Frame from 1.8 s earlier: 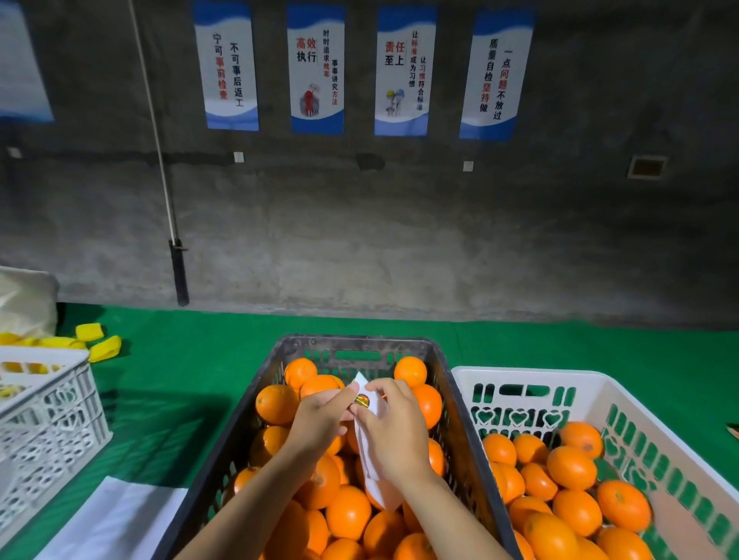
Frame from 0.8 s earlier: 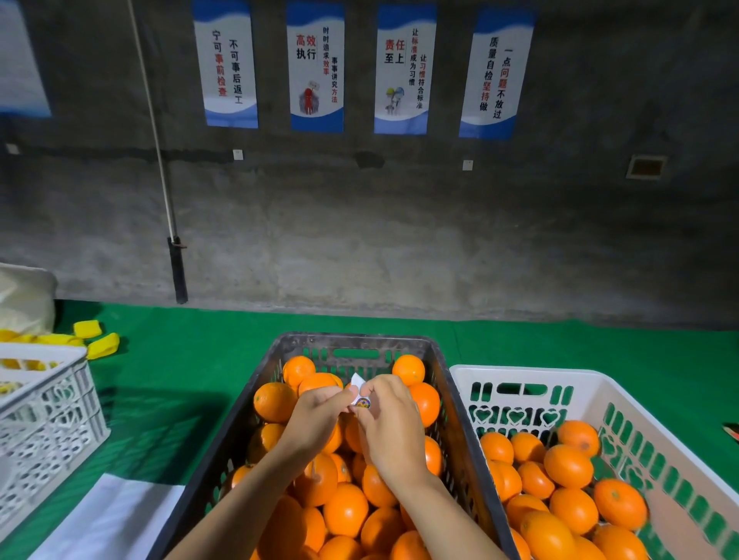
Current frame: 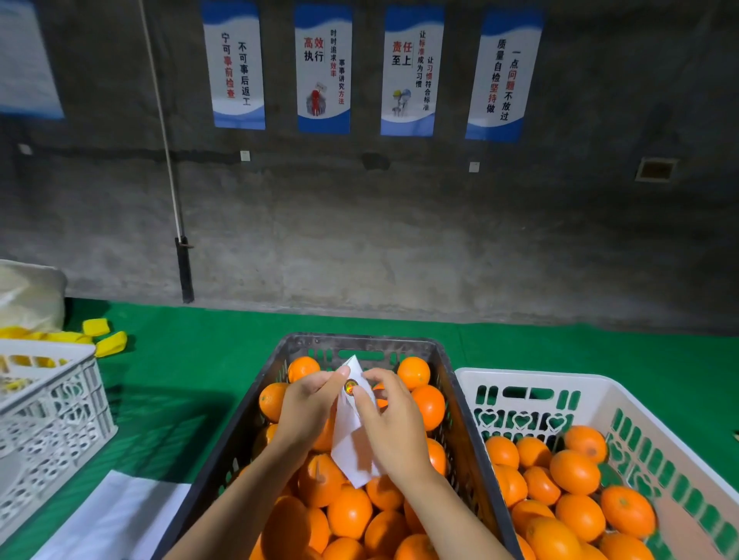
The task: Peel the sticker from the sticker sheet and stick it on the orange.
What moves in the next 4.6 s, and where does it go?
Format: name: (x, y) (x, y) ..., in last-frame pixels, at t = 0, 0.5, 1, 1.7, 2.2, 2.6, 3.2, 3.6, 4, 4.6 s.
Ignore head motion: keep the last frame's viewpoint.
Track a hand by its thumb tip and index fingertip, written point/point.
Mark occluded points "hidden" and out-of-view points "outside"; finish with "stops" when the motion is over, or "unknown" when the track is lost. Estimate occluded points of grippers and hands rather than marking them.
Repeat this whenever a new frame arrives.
white, nearly empty sticker sheet: (352, 427) (355, 442) (377, 397) (371, 400) (376, 459) (369, 464) (368, 471) (368, 478) (367, 484) (359, 460)
orange: (274, 401) (274, 401) (274, 401) (274, 401) (274, 401) (274, 401) (274, 401) (274, 401) (292, 405) (337, 357)
round holographic sticker: (350, 387) (359, 383) (365, 387) hidden hidden (300, 372) (281, 390) (278, 394) hidden hidden
left hand: (345, 369)/(337, 405) (351, 369)/(351, 404) (362, 386)/(368, 368) (352, 395)/(356, 394) (354, 391)/(354, 400) (295, 374)/(283, 397) (270, 389)/(273, 398) (277, 388)/(263, 378) (299, 394)/(273, 363) (348, 365)/(322, 324)
right hand: (354, 387)/(357, 374) (356, 390)/(354, 395) (370, 390)/(370, 404) (369, 406)/(376, 413) (357, 405)/(382, 428) (370, 401)/(389, 424) (370, 401)/(388, 423) (362, 404)/(381, 427) (358, 410)/(378, 432) (372, 397)/(385, 421)

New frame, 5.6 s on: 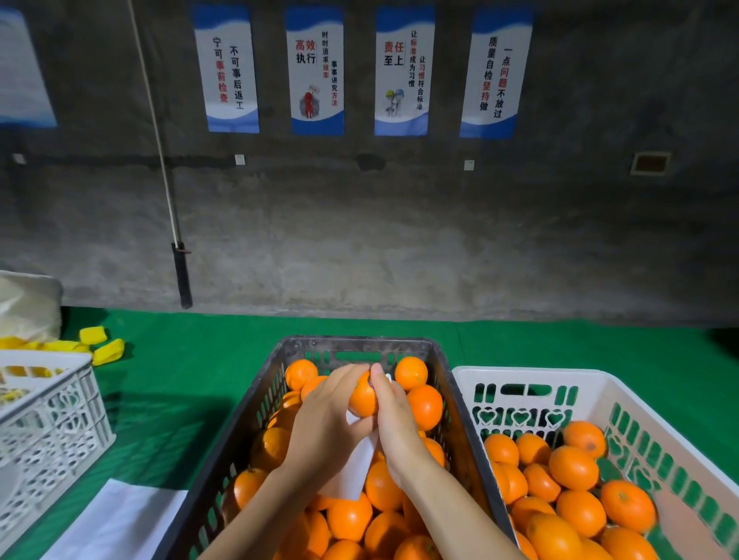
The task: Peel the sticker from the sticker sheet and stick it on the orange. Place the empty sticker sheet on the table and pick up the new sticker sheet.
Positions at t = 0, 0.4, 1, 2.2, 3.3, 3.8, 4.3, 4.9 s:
white, nearly empty sticker sheet: (352, 465) (357, 478) (359, 483) (424, 446) outside outside outside outside
left hand: (381, 410)/(371, 365) (387, 411)/(358, 361) (363, 411)/(361, 376) (403, 380)/(409, 374) outside outside outside outside
right hand: (370, 365)/(366, 369) (375, 377)/(349, 387) (347, 382)/(363, 388) (456, 385)/(434, 404) outside outside outside outside

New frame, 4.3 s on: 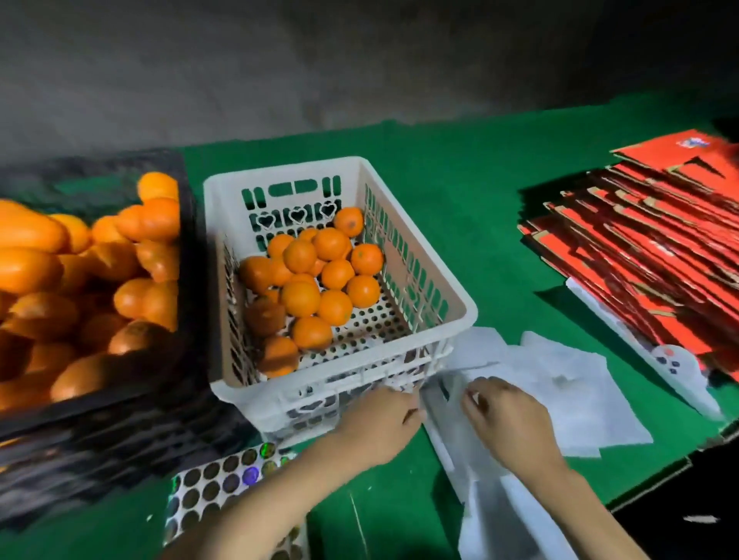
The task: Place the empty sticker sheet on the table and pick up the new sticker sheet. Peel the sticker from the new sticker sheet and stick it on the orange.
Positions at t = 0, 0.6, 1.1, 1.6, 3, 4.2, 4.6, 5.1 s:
full sheet of holographic stickers: (219, 491) (219, 491) (183, 556) outside outside outside outside outside
left hand: (422, 407)/(401, 429) (194, 511)/(177, 464) (193, 519)/(173, 472) (159, 538)/(153, 516) outside outside outside outside
right hand: (466, 396)/(471, 407) (229, 513)/(241, 460) (212, 532)/(225, 453) (199, 516)/(183, 492) outside outside outside outside

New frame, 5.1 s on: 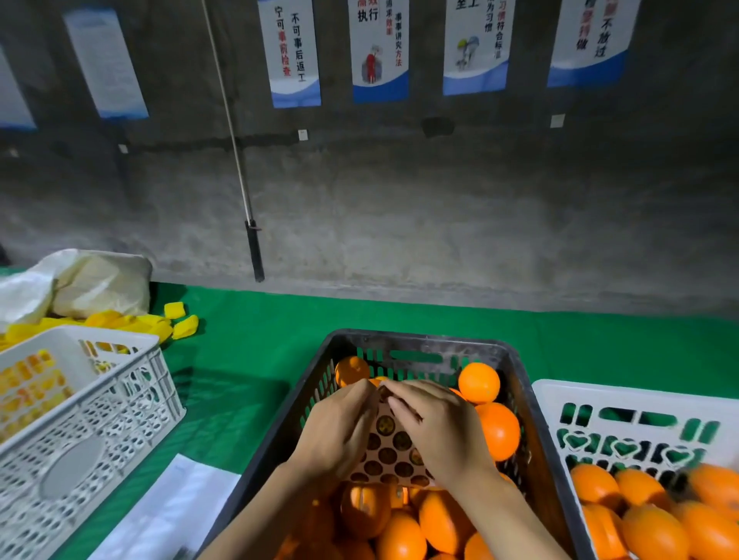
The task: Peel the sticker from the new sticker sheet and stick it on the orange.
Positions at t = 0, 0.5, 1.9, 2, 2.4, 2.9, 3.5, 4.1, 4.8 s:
full sheet of holographic stickers: (388, 448) (379, 454) (359, 461) (357, 460) (362, 452) (327, 392) (331, 398) (337, 400) (339, 403)
round holographic sticker: hidden hidden hidden hidden hidden (398, 380) (362, 499) (361, 498) hidden
left hand: (375, 397)/(372, 410) (374, 394)/(380, 411) (367, 395)/(369, 427) (366, 395)/(370, 423) (368, 396)/(375, 407) (269, 361)/(276, 365) (279, 360)/(282, 361) (290, 361)/(292, 363) (292, 362)/(294, 364)
right hand: (391, 407)/(386, 380) (387, 422)/(384, 394) (385, 426)/(385, 410) (383, 426)/(384, 413) (388, 410)/(389, 397) (404, 383)/(405, 392) (363, 494)/(361, 494) (364, 491)/(362, 491) (344, 497)/(361, 487)

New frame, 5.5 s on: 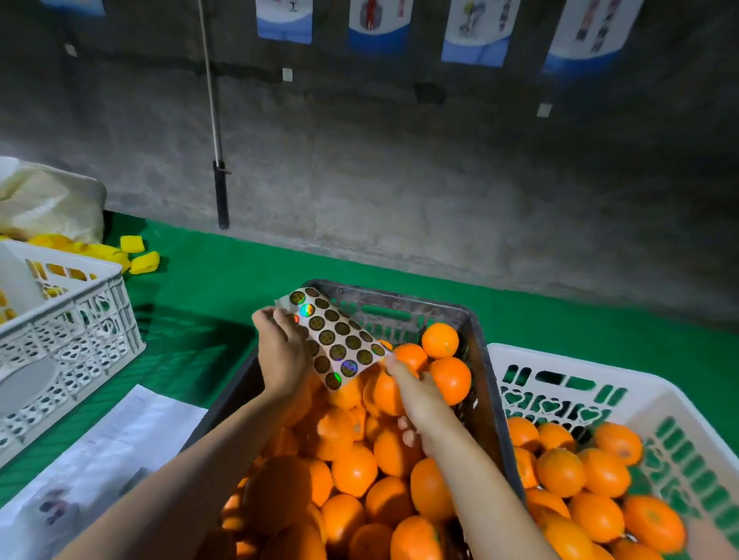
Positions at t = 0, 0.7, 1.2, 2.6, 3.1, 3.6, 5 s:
full sheet of holographic stickers: (330, 337) (349, 369) (350, 384) (356, 432) (351, 438) (347, 428) (396, 370)
orange: (390, 393) (500, 367) (514, 369) hidden hidden hidden hidden
left hand: (279, 309)/(283, 316) (334, 316)/(339, 333) (356, 331)/(350, 359) (346, 329)/(333, 358) (367, 365)/(381, 364) (362, 350)/(367, 353) (355, 409)/(348, 385)
right hand: (390, 355)/(404, 372) (535, 361)/(474, 345) (516, 360)/(462, 348) (353, 364)/(372, 389) (366, 374)/(382, 392) (366, 386)/(378, 393) (444, 347)/(426, 360)

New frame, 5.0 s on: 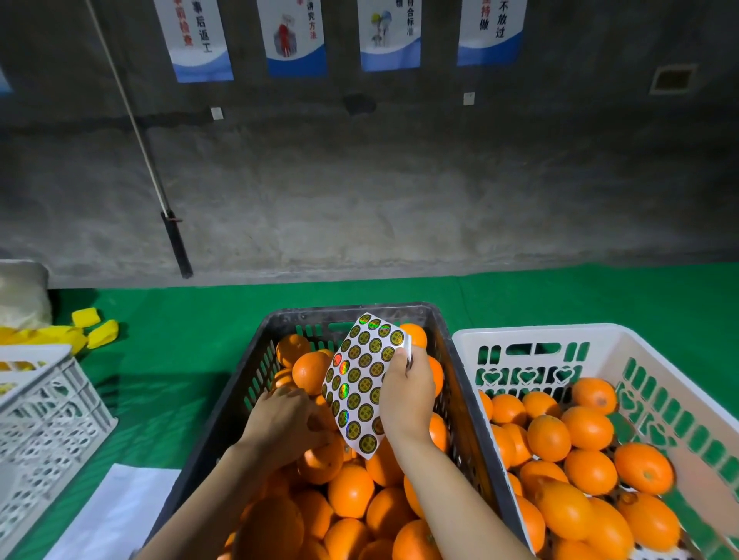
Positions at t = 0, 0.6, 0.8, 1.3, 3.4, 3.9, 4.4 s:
full sheet of holographic stickers: (363, 383) (364, 386) (361, 386) (381, 358) (335, 422) (338, 421) (332, 403)
orange: (320, 457) (320, 457) (324, 459) (308, 368) hidden (521, 394) (521, 394)
left hand: (336, 431)/(326, 408) (337, 426)/(335, 420) (334, 475)/(331, 426) (332, 381)/(293, 357) (322, 371)/(326, 382) (307, 368)/(322, 389) (310, 367)/(327, 361)
right hand: (404, 349)/(390, 366) (400, 350)/(389, 367) (402, 349)/(388, 367) (425, 344)/(410, 359) unknown

